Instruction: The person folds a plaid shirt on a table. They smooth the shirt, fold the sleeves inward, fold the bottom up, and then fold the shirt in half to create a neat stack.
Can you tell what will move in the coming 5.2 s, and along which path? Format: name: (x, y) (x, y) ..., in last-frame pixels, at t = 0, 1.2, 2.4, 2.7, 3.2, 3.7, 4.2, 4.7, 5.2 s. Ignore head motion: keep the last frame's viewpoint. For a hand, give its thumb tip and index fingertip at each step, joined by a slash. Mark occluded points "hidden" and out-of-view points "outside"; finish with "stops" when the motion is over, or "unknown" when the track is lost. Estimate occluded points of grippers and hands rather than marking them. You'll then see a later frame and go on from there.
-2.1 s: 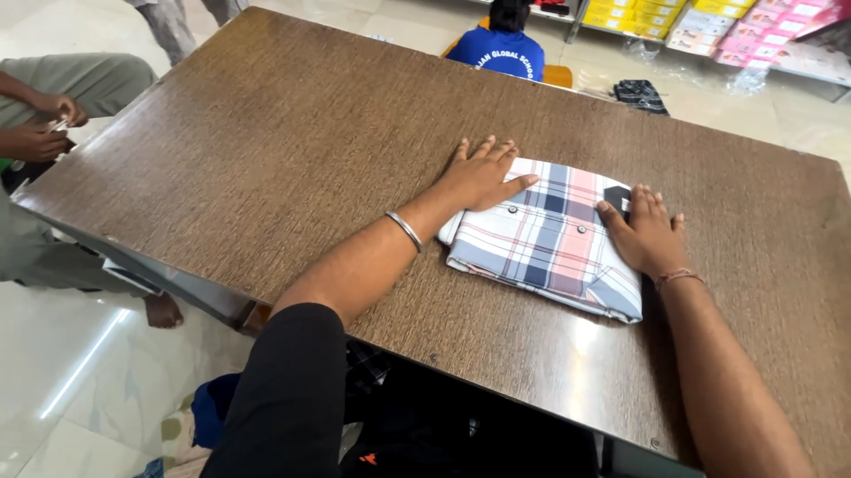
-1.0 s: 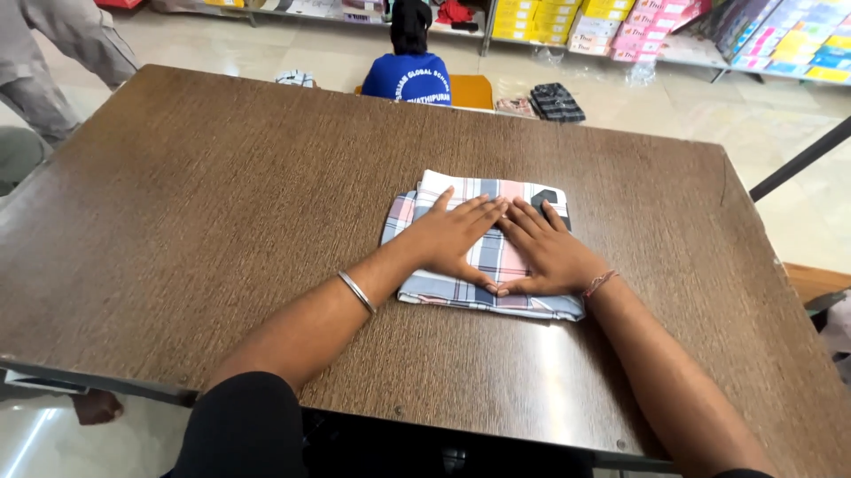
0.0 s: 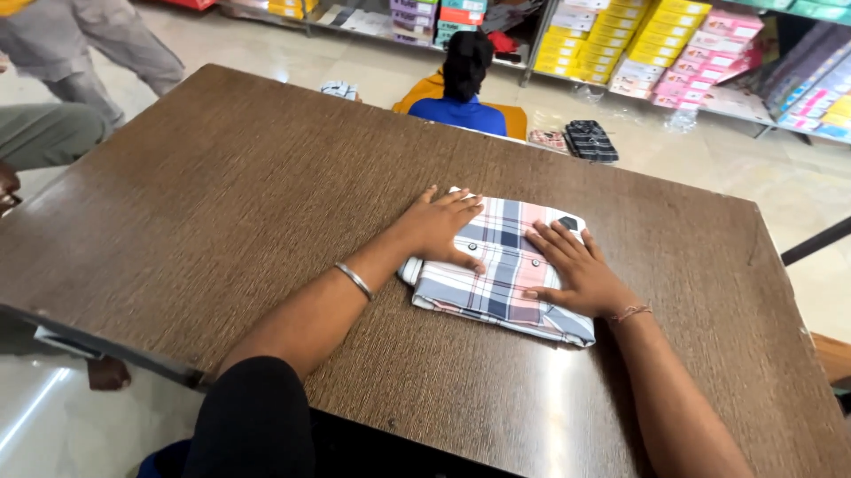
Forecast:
folded plaid shirt: (503, 266) (502, 278) (532, 260) (529, 260) (530, 224) (523, 253) (528, 257) (523, 245) (516, 249)
left hand: (479, 276)/(477, 204) (458, 239)/(422, 209) (466, 234)/(447, 199) (462, 234)/(444, 191) (456, 203)/(451, 165) (424, 223)/(444, 235) (477, 298)/(478, 266) (442, 233)/(447, 233) (499, 267)/(505, 259)
right hand: (527, 299)/(529, 235) (571, 265)/(599, 289) (614, 263)/(607, 274) (601, 277)/(599, 285) (608, 263)/(607, 252) (619, 276)/(601, 267) (601, 275)/(598, 267) (598, 267)/(611, 274) (573, 262)/(610, 230)

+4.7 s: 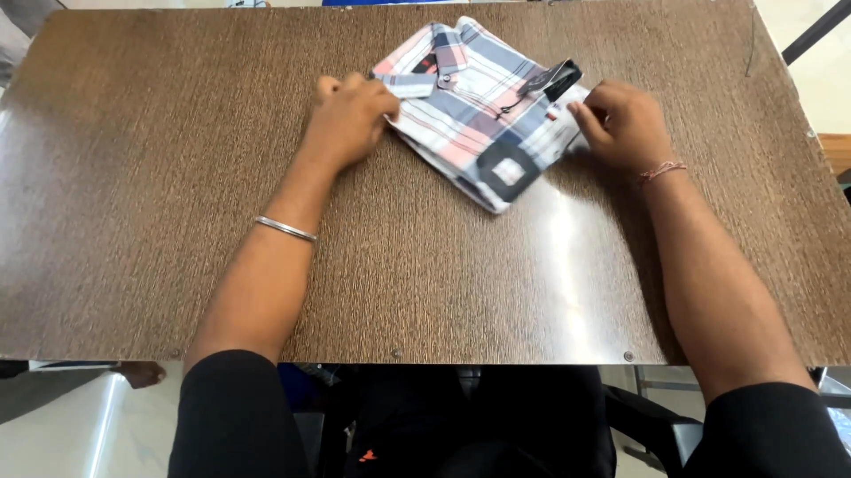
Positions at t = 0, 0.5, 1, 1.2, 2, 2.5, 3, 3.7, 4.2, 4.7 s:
folded plaid shirt: (479, 113) (471, 118) (472, 113) (469, 115) (467, 114) (465, 115) (464, 114) (461, 113) (468, 115) (490, 139)
left hand: (391, 127)/(396, 125) (458, 146)/(464, 134) (490, 218)/(509, 172) (486, 211)/(502, 172) (483, 209)/(501, 172) (482, 209)/(500, 172) (480, 208)/(499, 172) (481, 209)/(499, 172) (470, 214)/(497, 178) (466, 222)/(463, 200)
right hand: (570, 114)/(587, 118) (542, 117)/(577, 65) (556, 112)/(558, 77) (561, 114)/(544, 96) (560, 142)/(543, 139) (546, 144)/(546, 123) (546, 114)/(551, 96) (549, 112)/(540, 103) (552, 119)/(551, 99) (563, 157)/(560, 152)

